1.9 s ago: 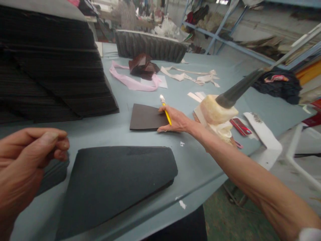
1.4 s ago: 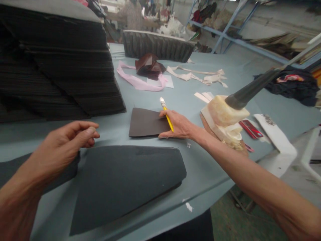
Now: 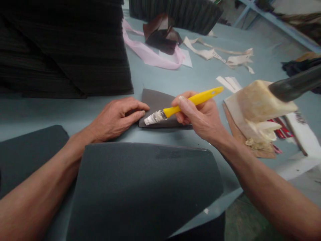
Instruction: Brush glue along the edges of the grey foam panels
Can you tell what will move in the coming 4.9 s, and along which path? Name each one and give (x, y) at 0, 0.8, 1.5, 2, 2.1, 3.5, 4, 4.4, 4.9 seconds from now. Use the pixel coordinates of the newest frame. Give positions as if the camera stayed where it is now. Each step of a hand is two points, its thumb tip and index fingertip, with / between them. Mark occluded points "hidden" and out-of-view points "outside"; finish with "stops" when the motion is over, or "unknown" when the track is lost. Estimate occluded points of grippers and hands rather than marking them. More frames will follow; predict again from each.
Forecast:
yellow-handled glue brush: (183, 106) (177, 107) (199, 107) (224, 105) (229, 106) (168, 65) (169, 67) (184, 73) (205, 80)
left hand: (146, 113)/(150, 111) (146, 112)/(150, 111) (146, 113)/(148, 110) (143, 112)/(142, 109) (143, 112)/(143, 109) (144, 112)/(148, 113) (144, 113)/(148, 113) (144, 112)/(148, 112) (145, 112)/(146, 111)
right hand: (176, 94)/(172, 107) (163, 102)/(163, 110) (189, 104)/(186, 111) (221, 99)/(208, 108) (227, 99)/(215, 108) (159, 41)/(159, 69) (155, 49)/(162, 74) (175, 56)/(175, 77) (200, 67)/(194, 84)

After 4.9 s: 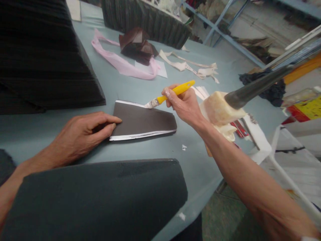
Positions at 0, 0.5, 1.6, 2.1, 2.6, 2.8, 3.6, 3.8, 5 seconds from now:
yellow-handled glue brush: (170, 95) (188, 102) (205, 120) (203, 126) (218, 125) (213, 126) (150, 128) (141, 126) (202, 122)
right hand: (160, 85)/(163, 97) (183, 95)/(181, 104) (202, 113)/(195, 120) (200, 120)/(192, 126) (213, 120)/(207, 126) (210, 120)/(203, 126) (131, 126)/(137, 128) (117, 131)/(129, 130) (194, 120)/(191, 124)

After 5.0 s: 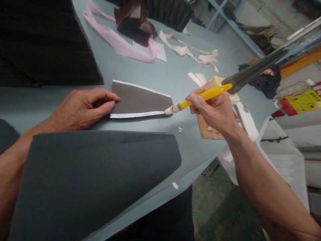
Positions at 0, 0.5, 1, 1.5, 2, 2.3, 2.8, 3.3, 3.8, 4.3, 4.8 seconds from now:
yellow-handled glue brush: (198, 99) (196, 101) (207, 100) (195, 105) (187, 103) (187, 101) (186, 101) (193, 98) (187, 91) (210, 76) (275, 53)
tapered grey foam panel: (140, 100) (140, 100) (140, 100) (144, 101) (143, 102) (143, 101) (142, 101) (144, 101) (142, 99) (151, 83) (150, 63)
left hand: (114, 105)/(118, 101) (112, 105)/(116, 100) (115, 103)/(113, 95) (120, 100)/(109, 102) (118, 99)/(109, 103) (119, 100)/(110, 102) (120, 102)/(110, 102) (122, 101)/(111, 102) (121, 101)/(112, 103) (113, 79)/(109, 95) unknown
right hand: (190, 95)/(187, 103) (195, 92)/(185, 101) (205, 91)/(194, 93) (186, 101)/(181, 99) (179, 105)/(174, 102) (179, 105)/(173, 102) (177, 106)/(172, 103) (179, 96)/(179, 95) (176, 93)/(174, 88) (186, 71)/(193, 69) (229, 42)/(239, 49)

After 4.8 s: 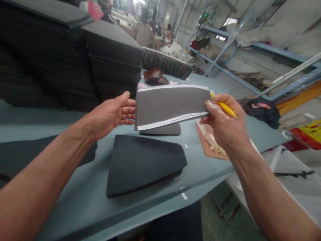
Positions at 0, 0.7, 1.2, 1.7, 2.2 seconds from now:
yellow-handled glue brush: (222, 105) (227, 151) (235, 163) (230, 167) (238, 166)
tapered grey foam panel: (172, 106) (162, 146) (175, 160) (182, 166) (181, 168)
right hand: (203, 101)/(211, 102) (206, 149)/(210, 145) (214, 161)/(215, 156) (214, 165)/(215, 161) (219, 162)/(222, 161)

